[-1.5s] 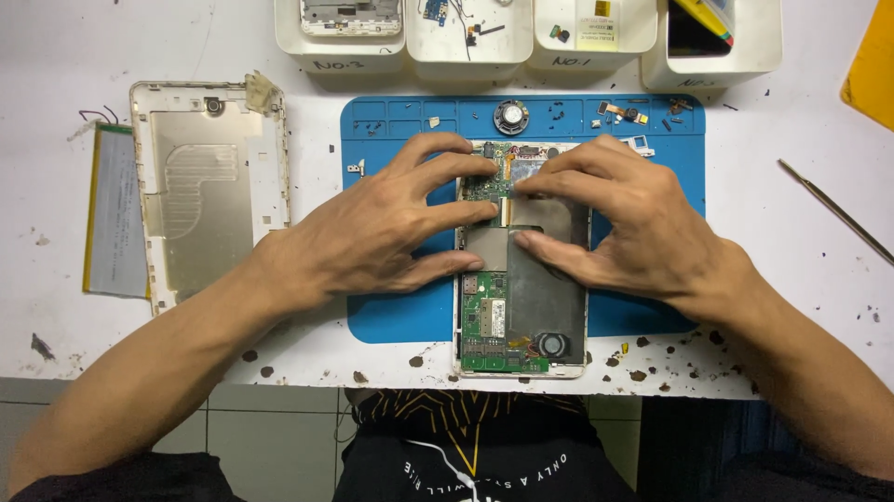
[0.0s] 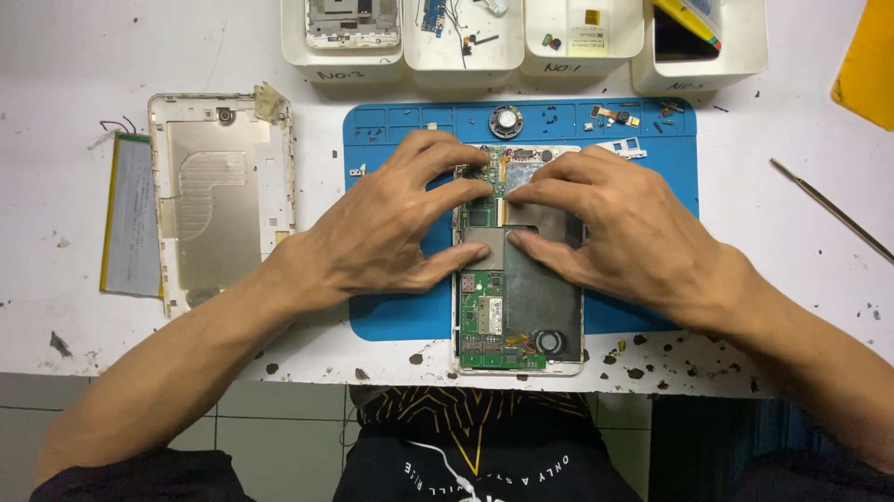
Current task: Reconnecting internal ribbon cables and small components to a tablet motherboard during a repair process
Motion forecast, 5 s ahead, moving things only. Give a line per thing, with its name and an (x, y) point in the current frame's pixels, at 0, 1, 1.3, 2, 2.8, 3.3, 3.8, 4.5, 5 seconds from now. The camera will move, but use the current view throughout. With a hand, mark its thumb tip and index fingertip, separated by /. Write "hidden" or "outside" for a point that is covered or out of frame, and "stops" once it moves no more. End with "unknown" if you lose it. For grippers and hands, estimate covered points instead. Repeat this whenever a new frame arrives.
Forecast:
left hand: (488, 253)/(487, 191) (487, 253)/(484, 194) (491, 252)/(484, 194) (490, 250)/(486, 193) (491, 254)/(493, 212) (489, 249)/(481, 200) (482, 254)/(450, 199) (485, 251)/(447, 197) (497, 241)/(498, 202)
right hand: (512, 238)/(510, 199) (510, 226)/(512, 200) (510, 235)/(511, 202) (508, 207)/(531, 212) (510, 208)/(530, 211) (511, 212)/(518, 195) (502, 215)/(534, 214) (509, 196)/(499, 195) (561, 237)/(568, 197)

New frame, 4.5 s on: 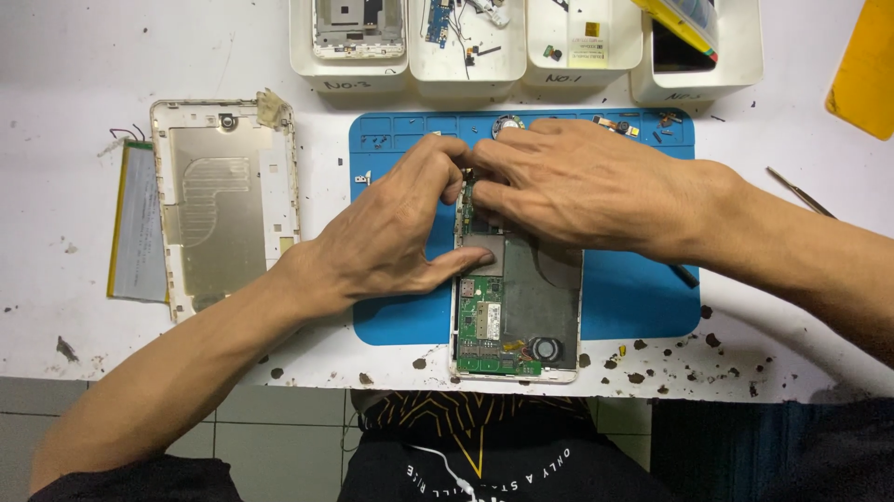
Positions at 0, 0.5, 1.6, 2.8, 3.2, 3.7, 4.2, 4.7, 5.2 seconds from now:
metal pry tool: (824, 211) (824, 211) (824, 211) (824, 211) (828, 211) (832, 211) (653, 225) (573, 206) (621, 172)
left hand: (487, 255)/(450, 202) (499, 245)/(499, 206) (500, 227)/(481, 213) (477, 205)/(499, 202) (460, 216)/(491, 211) (415, 192)/(424, 168) (488, 279)/(486, 192) stops
right hand: (510, 201)/(501, 199) (562, 241)/(569, 201) (587, 232)/(587, 197) (631, 248)/(623, 193) (750, 207)/(766, 182) (826, 208)/(829, 196) (654, 240)/(646, 210) (555, 216)/(564, 202) (619, 186)/(622, 157)

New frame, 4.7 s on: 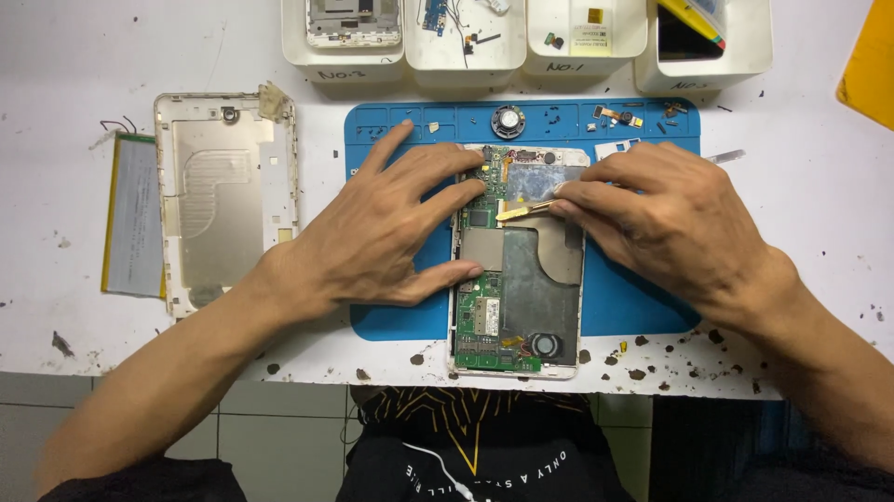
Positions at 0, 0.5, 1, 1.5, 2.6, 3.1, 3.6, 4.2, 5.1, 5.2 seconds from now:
metal pry tool: (573, 201) (622, 166) (672, 185) (713, 201) stops
wide beige ribbon cable: (550, 227) (550, 227) (550, 227) (543, 220) (541, 222) (540, 222) (544, 219) (541, 223) (552, 257) (552, 257)
left hand: (480, 276)/(481, 189) (479, 277)/(484, 189) (482, 256)/(482, 195) (482, 256)/(483, 195) (484, 254)/(484, 195) (487, 254)/(488, 194) (483, 255)/(487, 194) (486, 252)/(485, 189) (485, 259)/(472, 153) (487, 256)/(471, 153)
right hand: (554, 211)/(564, 196) (621, 180)/(624, 150) (613, 214)/(616, 172) (516, 227)/(520, 207) (519, 207)/(533, 204) (519, 208)/(533, 208) (508, 228)/(507, 204) (509, 221)/(507, 195) (503, 222)/(498, 217) (497, 211)/(500, 199)

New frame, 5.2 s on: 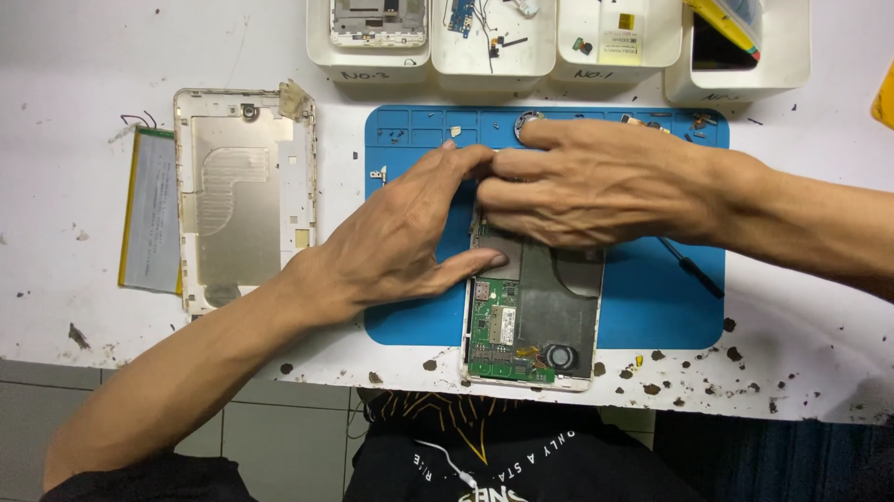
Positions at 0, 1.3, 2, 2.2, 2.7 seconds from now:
opened tablet with green motherboard: (535, 268) (538, 266) (531, 290) (524, 298) (517, 301)
left hand: (502, 262)/(492, 157) (434, 192)/(499, 149) (437, 219)/(478, 180) (427, 247)/(452, 201) (416, 273)/(435, 220)
right hand: (514, 216)/(517, 203) (568, 409)/(597, 341) (601, 409)/(607, 383) (615, 390)/(620, 364) (491, 412)/(642, 317)

